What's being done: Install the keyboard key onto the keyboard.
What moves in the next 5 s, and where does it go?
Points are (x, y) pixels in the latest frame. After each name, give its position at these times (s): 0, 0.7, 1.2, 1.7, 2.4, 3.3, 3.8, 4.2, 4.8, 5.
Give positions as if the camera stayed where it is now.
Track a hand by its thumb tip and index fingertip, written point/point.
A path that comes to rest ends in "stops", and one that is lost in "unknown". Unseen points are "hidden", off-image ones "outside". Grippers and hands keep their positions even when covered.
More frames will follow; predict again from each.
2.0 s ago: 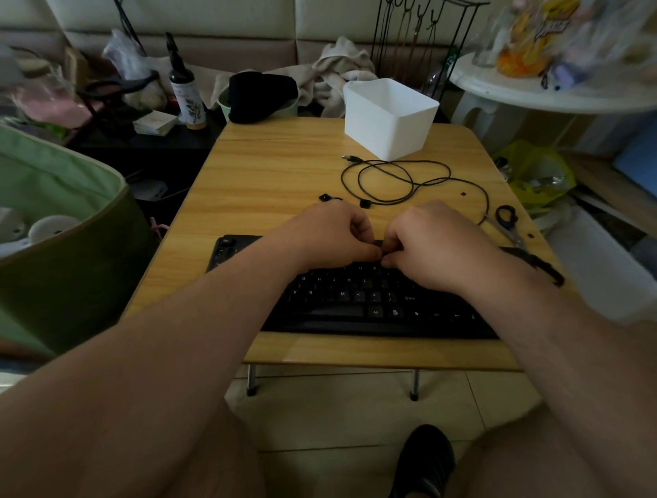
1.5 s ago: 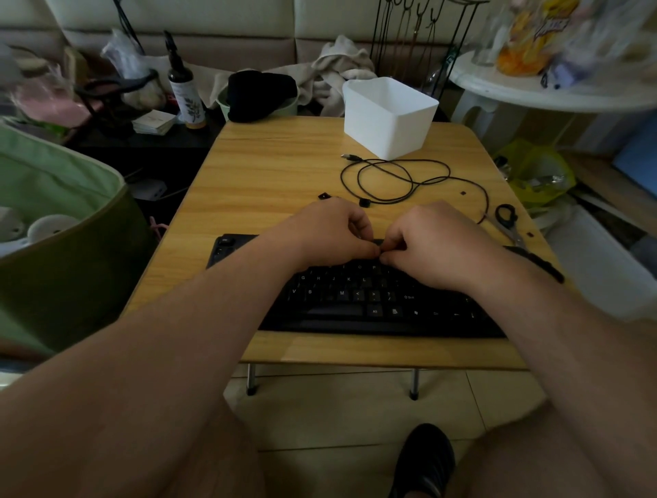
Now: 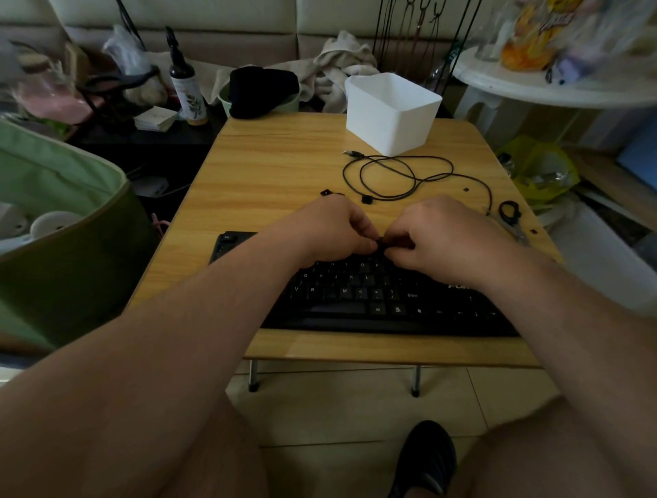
black keycap: (366, 199) (366, 199) (366, 199) (366, 199) hidden (367, 227) (359, 218) (311, 220) (393, 227) (509, 238)
left hand: (374, 245)/(376, 240) (374, 244)/(378, 240) (376, 254)/(378, 245) (388, 254)/(377, 241) (370, 211)/(379, 204) (362, 222)/(371, 210) (345, 221)/(357, 204) (299, 221)/(314, 202) (378, 225)/(394, 209) (453, 256)/(482, 232)
right hand: (383, 250)/(386, 248) (381, 253)/(380, 249) (382, 254)/(385, 251) (409, 224)/(409, 228) (404, 206)/(402, 210) (368, 240)/(362, 211) (354, 229)/(355, 207) (309, 228)/(302, 211) (393, 235)/(389, 224) (504, 248)/(498, 233)

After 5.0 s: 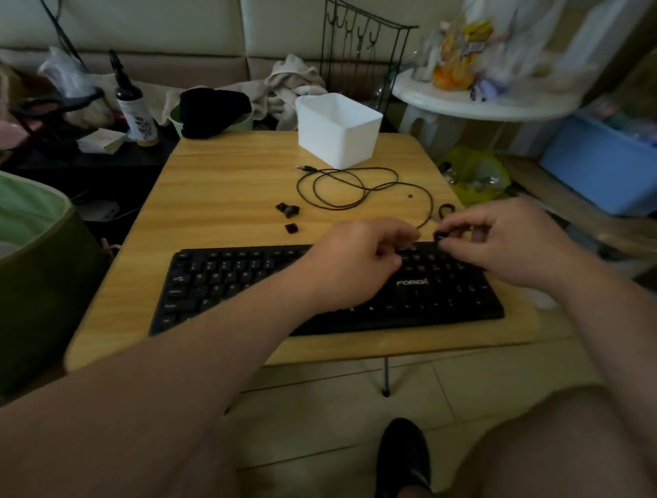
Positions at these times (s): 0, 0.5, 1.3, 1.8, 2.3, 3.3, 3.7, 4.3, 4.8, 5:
black keycap: (440, 236) (455, 288) (451, 291) (450, 290) (450, 286) hidden hidden hidden hidden hidden
black keycap: (288, 215) (288, 215) (288, 215) (288, 215) (288, 215) hidden hidden (311, 221) stops
left hand: (396, 256)/(419, 233) (447, 310)/(449, 294) (435, 312)/(447, 287) (434, 313)/(444, 288) (441, 313)/(445, 295) (289, 215)/(292, 205) (287, 221)/(287, 209) (302, 231)/(313, 216) (303, 227)/(313, 208) (302, 223)/(312, 207)
right hand: (439, 246)/(433, 232) (454, 296)/(445, 283) (447, 295)/(443, 291) (451, 291)/(442, 295) (449, 282)/(450, 287) (334, 225)/(339, 232) (314, 225)/(313, 225) (314, 229)/(310, 218) (316, 228)/(314, 219) (311, 227)/(305, 208)

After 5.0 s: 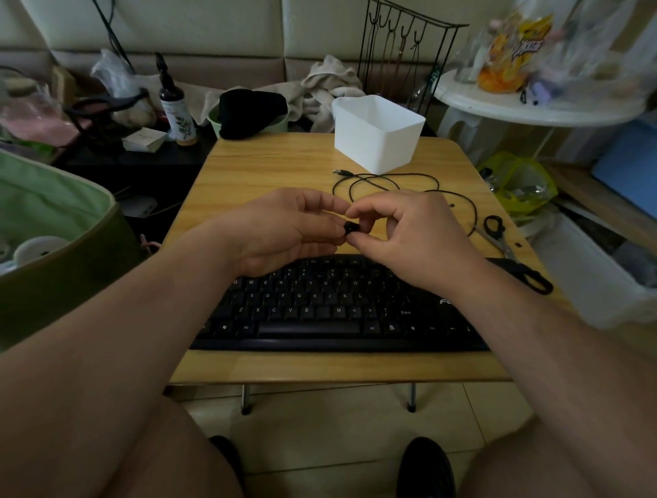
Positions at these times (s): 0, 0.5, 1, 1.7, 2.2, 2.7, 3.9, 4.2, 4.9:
black keycap: (351, 228) (356, 229) (439, 231) (525, 270) (523, 273) stops
left hand: (341, 233)/(352, 216) (349, 232)/(359, 217) (412, 239)/(412, 224) (515, 282)/(517, 265) (509, 286)/(517, 267) (510, 287)/(519, 266) (510, 290)/(520, 269) stops
right hand: (351, 237)/(346, 218) (359, 238)/(349, 213) (436, 240)/(430, 224) (524, 278)/(520, 269) (520, 275)/(513, 270) (519, 267)/(510, 269) (522, 270)/(511, 265) (519, 273)/(508, 269) (520, 269)/(511, 271)

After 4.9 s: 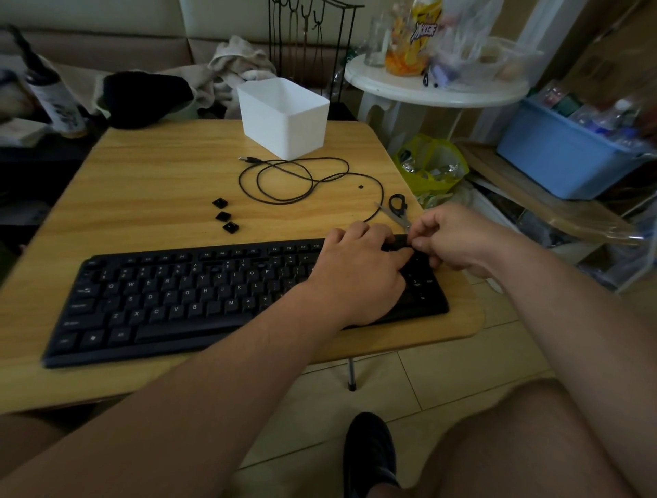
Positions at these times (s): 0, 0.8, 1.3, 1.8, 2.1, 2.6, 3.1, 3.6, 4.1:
black keycap: (231, 227) (231, 227) (231, 227) (245, 221) (253, 217) (268, 211) (268, 209) (304, 202) (350, 202)
left hand: (402, 265)/(411, 242) (400, 258)/(406, 249) (378, 254)/(394, 249) (243, 227)/(243, 224) (256, 215)/(259, 215) (256, 217)/(273, 210) (255, 214)/(274, 213) (297, 199)/(307, 209) (337, 199)/(348, 199)
right hand: (416, 242)/(409, 244) (418, 233)/(426, 232) (402, 241)/(419, 242) (335, 211)/(343, 217) (282, 215)/(283, 204) (266, 220)/(258, 201) (265, 220)/(253, 200) (302, 207)/(299, 202) (350, 212)/(343, 196)

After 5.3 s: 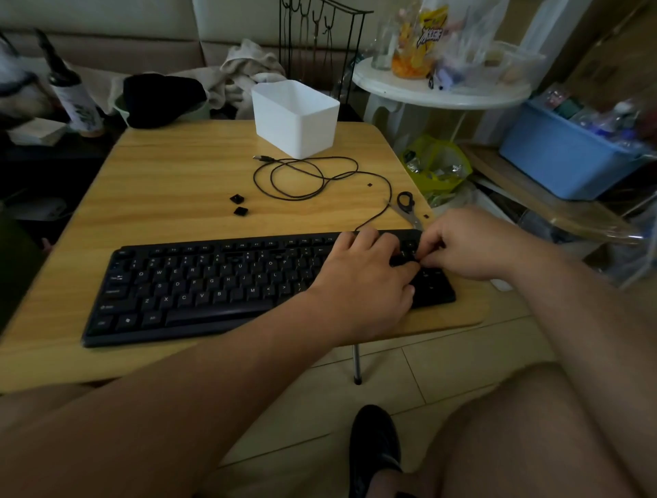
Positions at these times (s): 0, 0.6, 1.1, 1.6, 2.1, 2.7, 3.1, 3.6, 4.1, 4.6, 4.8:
black keycap: (241, 212) (241, 212) (241, 212) (241, 212) (253, 207) (270, 201) (282, 196) (280, 195) (272, 203) (286, 245) (278, 246)
left hand: (414, 278)/(412, 259) (415, 281)/(413, 258) (415, 279)/(414, 256) (395, 255)/(394, 253) (252, 208)/(255, 207) (261, 198)/(260, 202) (279, 191)/(282, 193) (273, 190)/(275, 191) (269, 199)/(270, 204) (264, 234)/(258, 232) (268, 239)/(261, 239)
right hand: (421, 262)/(413, 263) (419, 259)/(415, 258) (421, 256)/(429, 252) (405, 252)/(411, 247) (315, 214)/(321, 216) (287, 221)/(282, 209) (278, 209)/(280, 184) (281, 207)/(281, 191) (271, 209)/(270, 197) (283, 253)/(284, 245) (279, 255)/(279, 245)

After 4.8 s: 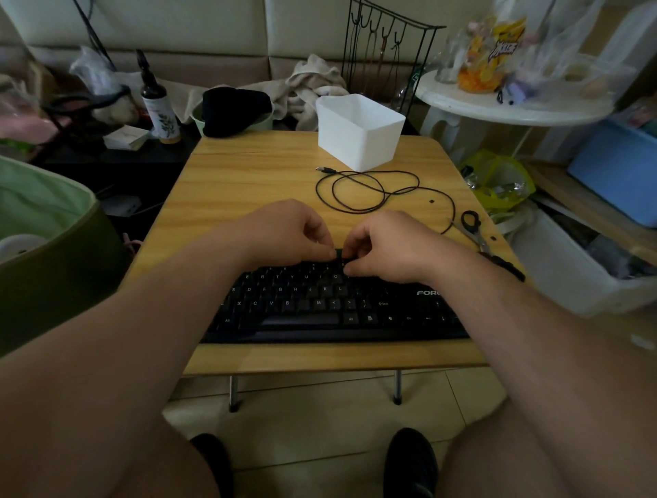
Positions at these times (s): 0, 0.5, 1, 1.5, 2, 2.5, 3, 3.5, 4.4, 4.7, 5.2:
black keycap: (304, 210) (304, 210) (304, 210) (304, 210) (304, 210) (304, 210) (304, 210) (304, 210) (343, 235) (342, 235) (354, 241)
left hand: (335, 253)/(329, 252) (339, 263)/(331, 259) (336, 265)/(333, 256) (337, 265)/(331, 258) (335, 264)/(332, 259) (340, 264)/(335, 260) (338, 263)/(333, 256) (324, 267)/(325, 253) (344, 242)/(333, 244) (345, 242)/(334, 244) (316, 244)/(325, 234)
right hand: (344, 269)/(344, 259) (339, 266)/(342, 261) (336, 263)/(336, 260) (340, 265)/(339, 258) (334, 266)/(333, 258) (342, 262)/(338, 256) (344, 255)/(336, 256) (338, 267)/(338, 263) (342, 228)/(343, 229) (341, 237)/(344, 234) (351, 245)/(348, 239)

